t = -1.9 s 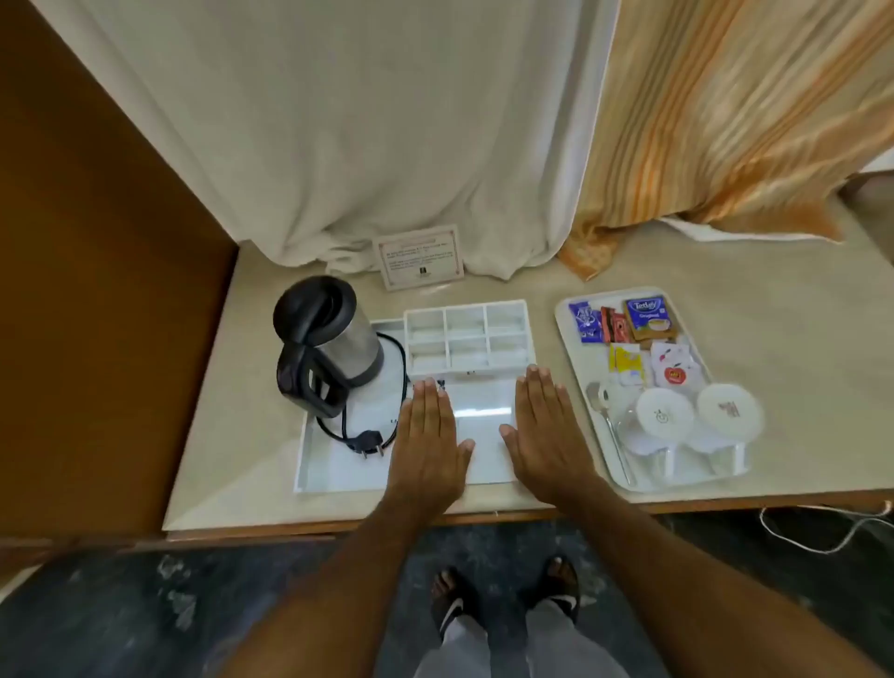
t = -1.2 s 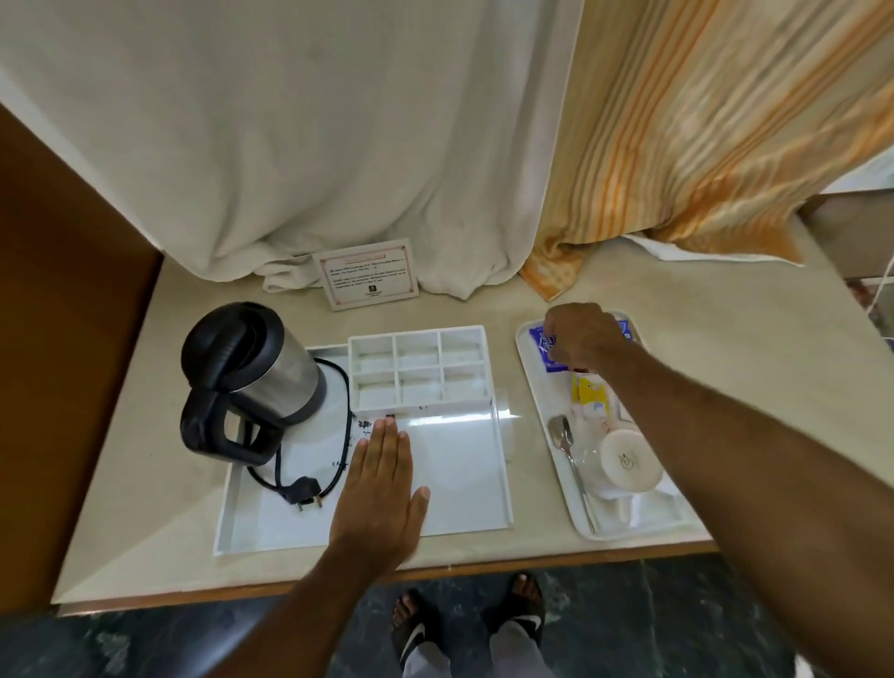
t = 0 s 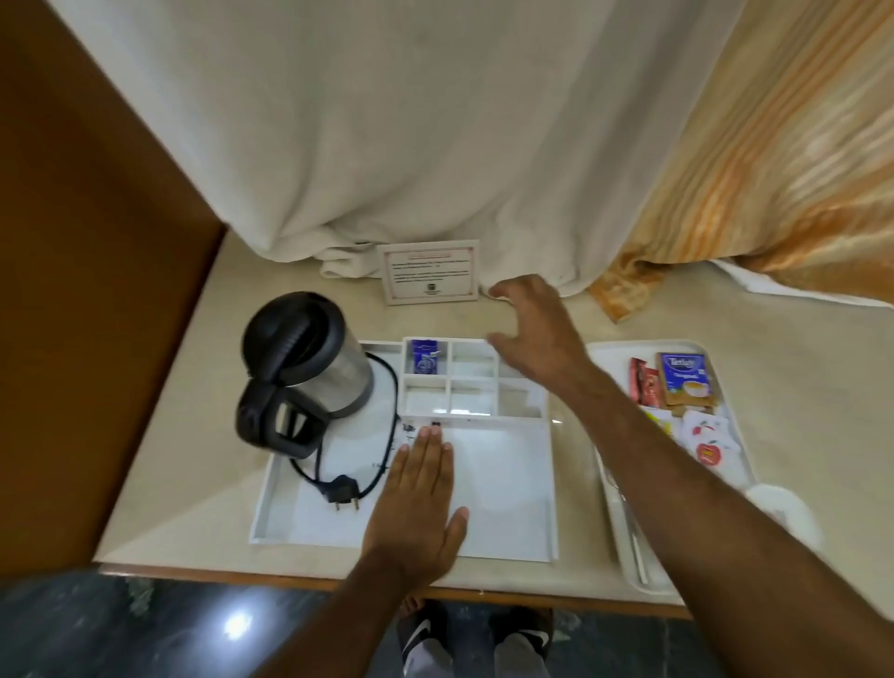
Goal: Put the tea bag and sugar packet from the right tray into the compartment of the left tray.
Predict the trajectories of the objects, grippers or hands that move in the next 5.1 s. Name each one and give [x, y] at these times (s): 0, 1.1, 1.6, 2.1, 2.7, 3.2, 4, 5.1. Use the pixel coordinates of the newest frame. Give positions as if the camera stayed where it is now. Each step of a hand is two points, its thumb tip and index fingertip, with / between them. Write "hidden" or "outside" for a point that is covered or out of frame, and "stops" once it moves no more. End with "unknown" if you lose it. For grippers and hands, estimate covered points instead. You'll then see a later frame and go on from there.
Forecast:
red coffee sachets: [645, 383] [482, 346] [465, 358] stops
Tetley tea bags: [686, 379] [686, 379] [686, 379] [680, 379] [600, 327] [515, 349] [517, 348] hidden
yellow and white sachets: [658, 419] [658, 419] [658, 419] [658, 419] [658, 419] hidden hidden [497, 353]
right hand: [489, 339]/[493, 292] [489, 345]/[494, 340] [557, 332]/[557, 307] [710, 408]/[681, 369] [601, 312]/[602, 313] [531, 354]/[527, 337] [520, 362]/[519, 338] [496, 355]/[494, 349]

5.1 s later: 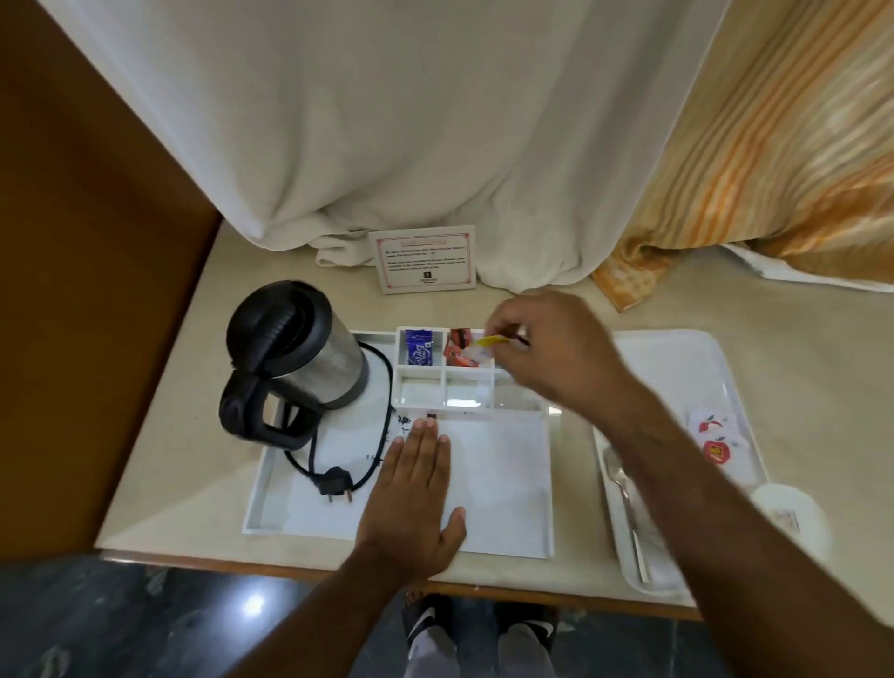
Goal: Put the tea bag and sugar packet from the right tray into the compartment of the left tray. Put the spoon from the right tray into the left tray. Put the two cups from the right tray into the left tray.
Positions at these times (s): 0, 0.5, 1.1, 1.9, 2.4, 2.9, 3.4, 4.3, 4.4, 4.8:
yellow and white sachets: [487, 344] [419, 384] stops
white sugar packets with red logo: [715, 440] [715, 440] [704, 408] [456, 392] [466, 391] stops
metal spoon: [627, 510] [627, 510] [627, 510] [630, 517] [632, 521] [525, 480] [527, 496] [531, 479] stops
white cup with grey base mark: [697, 514] [697, 514] [697, 514] [697, 514] [697, 514] [697, 514] [697, 514] [715, 521] [682, 503] [441, 464]
white cup with red base logo: [786, 524] [786, 524] [786, 524] [786, 524] [786, 524] [786, 524] [786, 524] [780, 521] [762, 508] [503, 474]
left hand: [460, 508]/[440, 435] [457, 509]/[438, 437] [453, 507]/[437, 436] [459, 510]/[441, 436] [457, 508]/[441, 436] [459, 507]/[441, 436] [458, 508]/[440, 436] [727, 544]/[693, 458] [693, 530]/[660, 443] [453, 496]/[441, 426]
right hand: [487, 346]/[484, 340] [496, 352]/[486, 331] [698, 418]/[702, 412] [460, 374]/[456, 348] [623, 472]/[615, 455] [529, 418]/[516, 428] [522, 433]/[527, 415] [740, 552]/[772, 470] [715, 541]/[760, 450] [476, 507]/[510, 426]

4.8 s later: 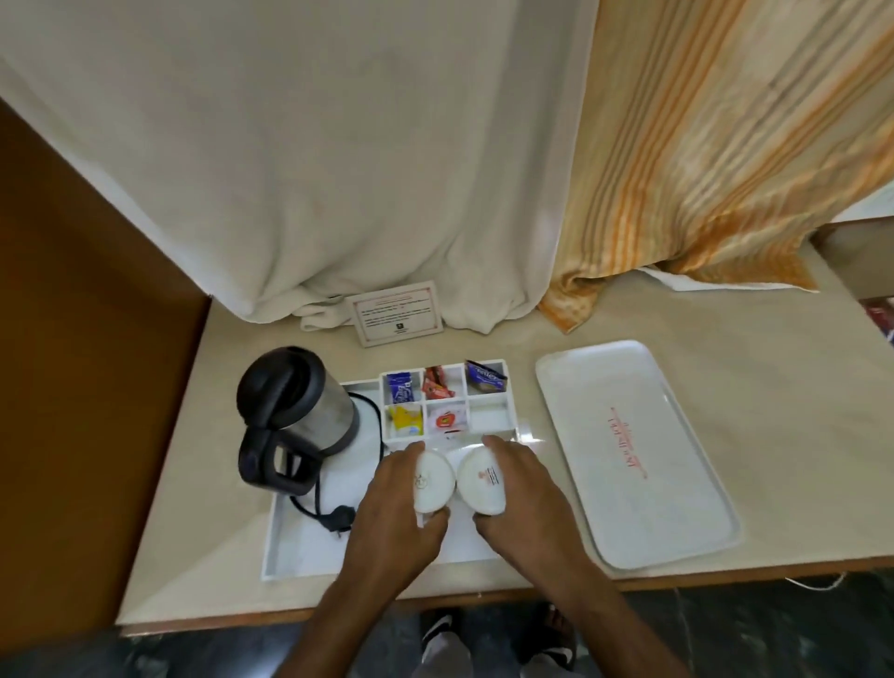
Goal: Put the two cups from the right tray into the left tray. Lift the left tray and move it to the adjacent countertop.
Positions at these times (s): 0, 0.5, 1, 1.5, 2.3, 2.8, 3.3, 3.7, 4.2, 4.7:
small blue sachets: [401, 387] [401, 387] [401, 387] [369, 403] outside outside outside outside outside outside
red coffee sachets: [437, 383] [437, 383] [437, 383] [408, 389] outside outside outside outside outside outside
Tetley tea bags: [485, 376] [485, 376] [485, 376] [463, 370] outside outside outside outside outside outside
yellow and white sachets: [405, 418] [405, 418] [405, 418] [383, 439] outside outside outside outside outside outside
white sugar packets with red logo: [447, 418] [447, 418] [447, 418] [428, 428] outside outside outside outside outside outside
metal spoon: [511, 485] [511, 485] [511, 485] [523, 507] outside outside outside outside outside outside
white cup with grey base mark: [432, 481] [415, 488] [415, 488] [418, 519] outside outside outside outside outside outside
white cup with red base logo: [483, 479] [477, 484] [477, 484] [488, 495] outside outside outside outside outside outside
white tray with compartments: [398, 471] [398, 471] [395, 471] [385, 499] outside outside outside outside outside outside
steel and black electric kettle: [298, 410] [298, 410] [298, 410] [247, 457] outside hidden outside outside outside outside
left hand: [445, 508]/[427, 449] [420, 533]/[379, 450] [276, 497]/[276, 497] [239, 558]/[235, 561] outside outside outside outside outside outside
right hand: [466, 513]/[484, 439] [472, 506]/[517, 421] [512, 439]/[514, 462] [514, 431]/[517, 455] outside outside outside outside outside outside

